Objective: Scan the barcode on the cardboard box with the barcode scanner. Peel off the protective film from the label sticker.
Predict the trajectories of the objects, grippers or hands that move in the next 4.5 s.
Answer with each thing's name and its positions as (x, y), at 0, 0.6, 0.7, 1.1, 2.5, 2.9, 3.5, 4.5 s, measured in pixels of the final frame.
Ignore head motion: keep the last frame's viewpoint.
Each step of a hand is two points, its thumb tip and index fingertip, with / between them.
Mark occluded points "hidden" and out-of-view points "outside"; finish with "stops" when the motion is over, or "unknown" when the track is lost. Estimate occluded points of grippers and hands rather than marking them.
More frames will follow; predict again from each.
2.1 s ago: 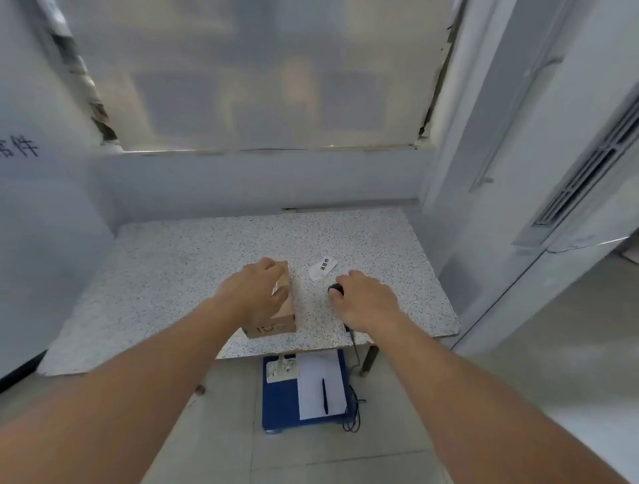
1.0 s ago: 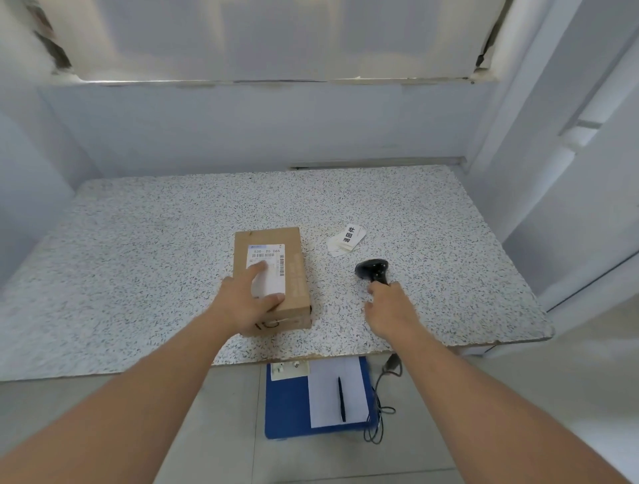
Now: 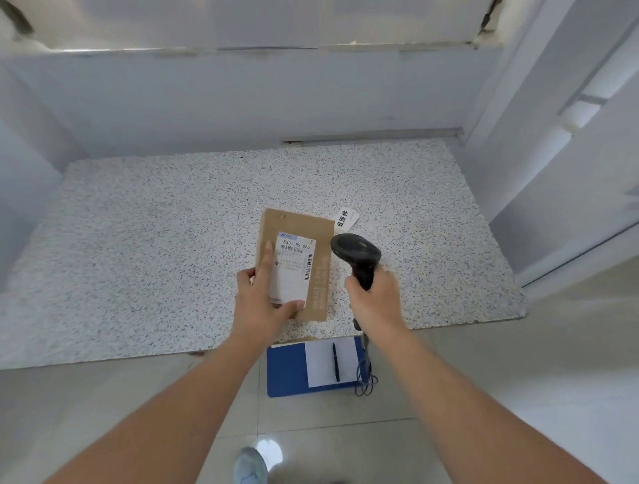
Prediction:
cardboard box: (295, 264) (282, 260) (281, 259) (282, 260) (279, 267) stops
black barcode scanner: (361, 271) (335, 281) (335, 278) (356, 267) (379, 280) stops
white label sticker with black characters: (345, 219) (345, 219) (345, 219) (345, 219) (345, 219) (338, 223) (340, 215) (330, 130)
left hand: (300, 302)/(264, 243) (299, 297)/(258, 240) (298, 297)/(257, 240) (293, 293)/(251, 241) (311, 240)/(304, 217) (315, 219)/(313, 205) (315, 218)/(310, 216) (312, 115)/(310, 122)
right hand: (349, 277)/(353, 277) (320, 283)/(323, 299) (320, 281)/(324, 295) (347, 277)/(355, 274) (358, 220)/(358, 219) (351, 232)/(346, 231) (347, 228)/(340, 229) (320, 142)/(328, 117)

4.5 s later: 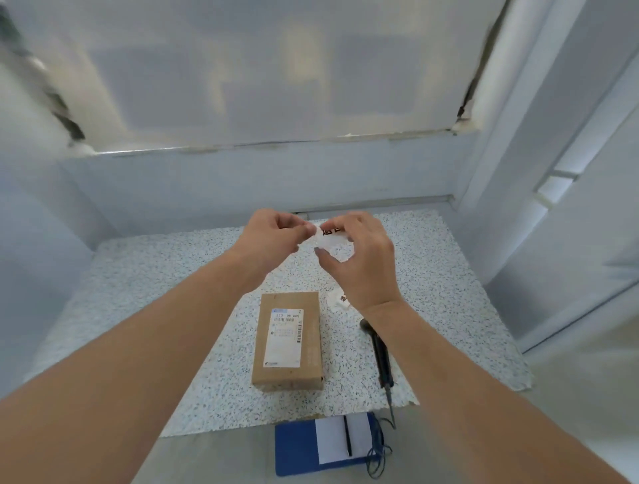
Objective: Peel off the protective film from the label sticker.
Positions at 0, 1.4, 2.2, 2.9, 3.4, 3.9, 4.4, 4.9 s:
white label sticker with black characters: (330, 236) (287, 64) (334, 31) (377, 52) (417, 78) (405, 129) (372, 196) (364, 223)
left hand: (315, 229)/(313, 233) (228, 59)/(269, 97) (260, 41)/(294, 74) (298, 56)/(315, 91) (329, 76)/(336, 100) (364, 95)/(369, 108) (348, 174)/(352, 180) (351, 197)/(348, 200)
right hand: (322, 248)/(328, 230) (268, 84)/outside (294, 63)/outside (332, 84)/outside (372, 90)/(377, 17) (408, 105)/(392, 92) (377, 181)/(365, 178) (368, 213)/(358, 201)

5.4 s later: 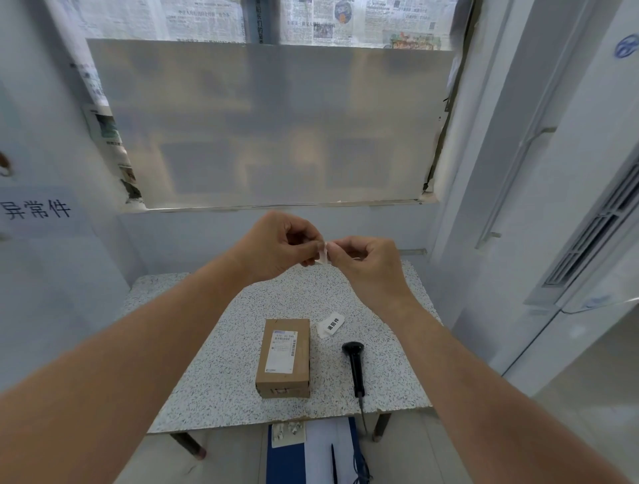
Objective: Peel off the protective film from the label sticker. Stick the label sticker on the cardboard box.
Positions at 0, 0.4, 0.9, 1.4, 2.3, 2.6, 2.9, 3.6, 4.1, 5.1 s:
white label sticker with black characters: (324, 253) (324, 250) (308, 271) (291, 305) (295, 328) (295, 326) (295, 320) (288, 318) stops
clear protective film: hidden (314, 243) (282, 272) hidden hidden hidden hidden hidden hidden hidden
left hand: (320, 247)/(320, 247) (310, 249)/(309, 250) (270, 273)/(262, 279) (242, 319)/(237, 327) (296, 333)/(292, 326) (297, 331)/(292, 329) (285, 319)/(284, 320) (277, 319)/(276, 320) (279, 320)/(277, 323) (278, 322)/(277, 326)
right hand: (329, 245)/(325, 247) (335, 251)/(333, 256) (327, 268)/(325, 278) (302, 300)/(301, 309) (300, 320)/(302, 331) (299, 317)/(301, 328) (307, 314)/(311, 323) (301, 317)/(300, 322) stops

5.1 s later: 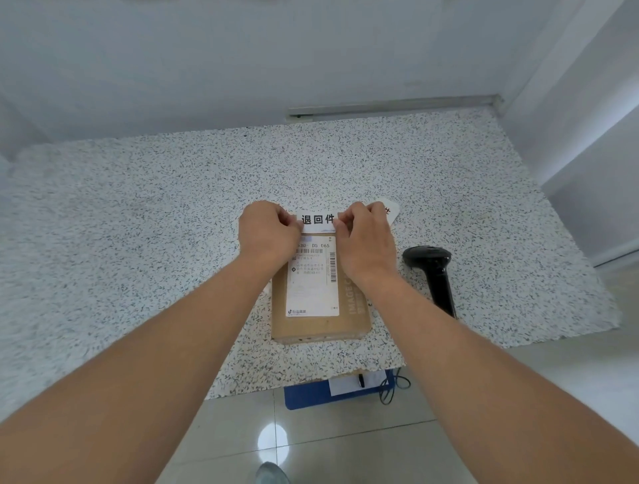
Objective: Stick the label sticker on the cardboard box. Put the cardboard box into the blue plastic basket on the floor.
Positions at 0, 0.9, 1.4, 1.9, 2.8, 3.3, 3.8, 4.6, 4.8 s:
cardboard box: (318, 278) (318, 278) (318, 278) (318, 278) (315, 278) (313, 247) (267, 35) hidden hidden
white label sticker with black characters: (318, 222) (315, 222) (318, 222) (318, 221) (318, 229) (316, 186) outside hidden hidden
left hand: (297, 220)/(296, 229) (299, 224)/(302, 220) (301, 232)/(294, 210) (306, 251)/(297, 231) (312, 307)/(298, 263) (308, 288)/(288, 235) (227, 91)/outside unknown
right hand: (337, 216)/(342, 220) (338, 234)/(328, 213) (341, 225)/(342, 209) (342, 241)/(344, 231) (326, 299)/(334, 260) (328, 284)/(335, 237) (280, 108)/outside unknown

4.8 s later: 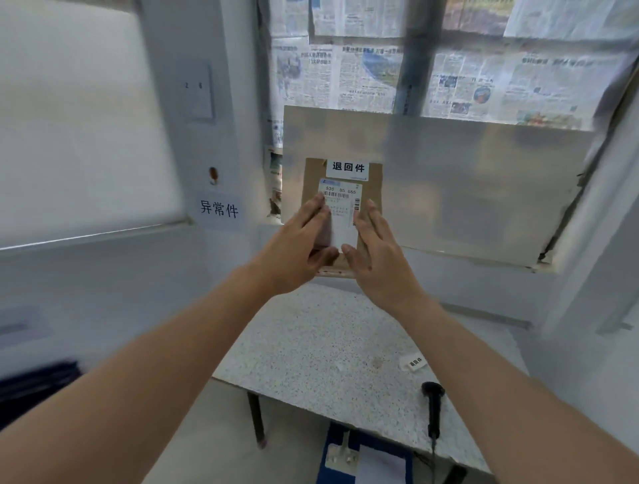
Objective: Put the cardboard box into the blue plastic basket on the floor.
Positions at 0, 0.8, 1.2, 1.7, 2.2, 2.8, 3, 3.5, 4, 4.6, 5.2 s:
cardboard box: (341, 216) (2, 260) outside outside outside outside outside outside outside outside outside
white label sticker with black characters: (347, 170) outside outside outside outside outside outside outside outside outside outside
left hand: (335, 249)/(324, 203) outside outside outside outside outside outside outside outside outside outside
right hand: (345, 245)/(359, 210) (1, 303)/(26, 251) outside outside outside outside outside outside outside outside outside

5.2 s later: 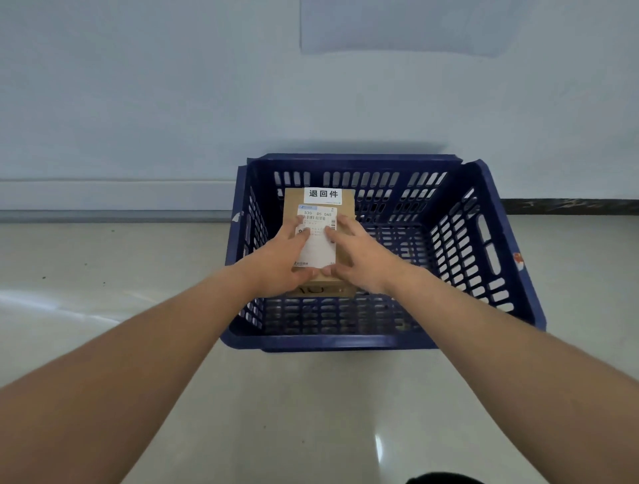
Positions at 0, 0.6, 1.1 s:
cardboard box: (318, 240) (311, 258) (310, 256)
white label sticker with black characters: (323, 196) (313, 220) (314, 220)
left hand: (317, 271)/(305, 227) (308, 286)/(298, 243) (307, 284)/(299, 244)
right hand: (325, 271)/(331, 227) (321, 287)/(321, 243) (320, 284)/(319, 243)

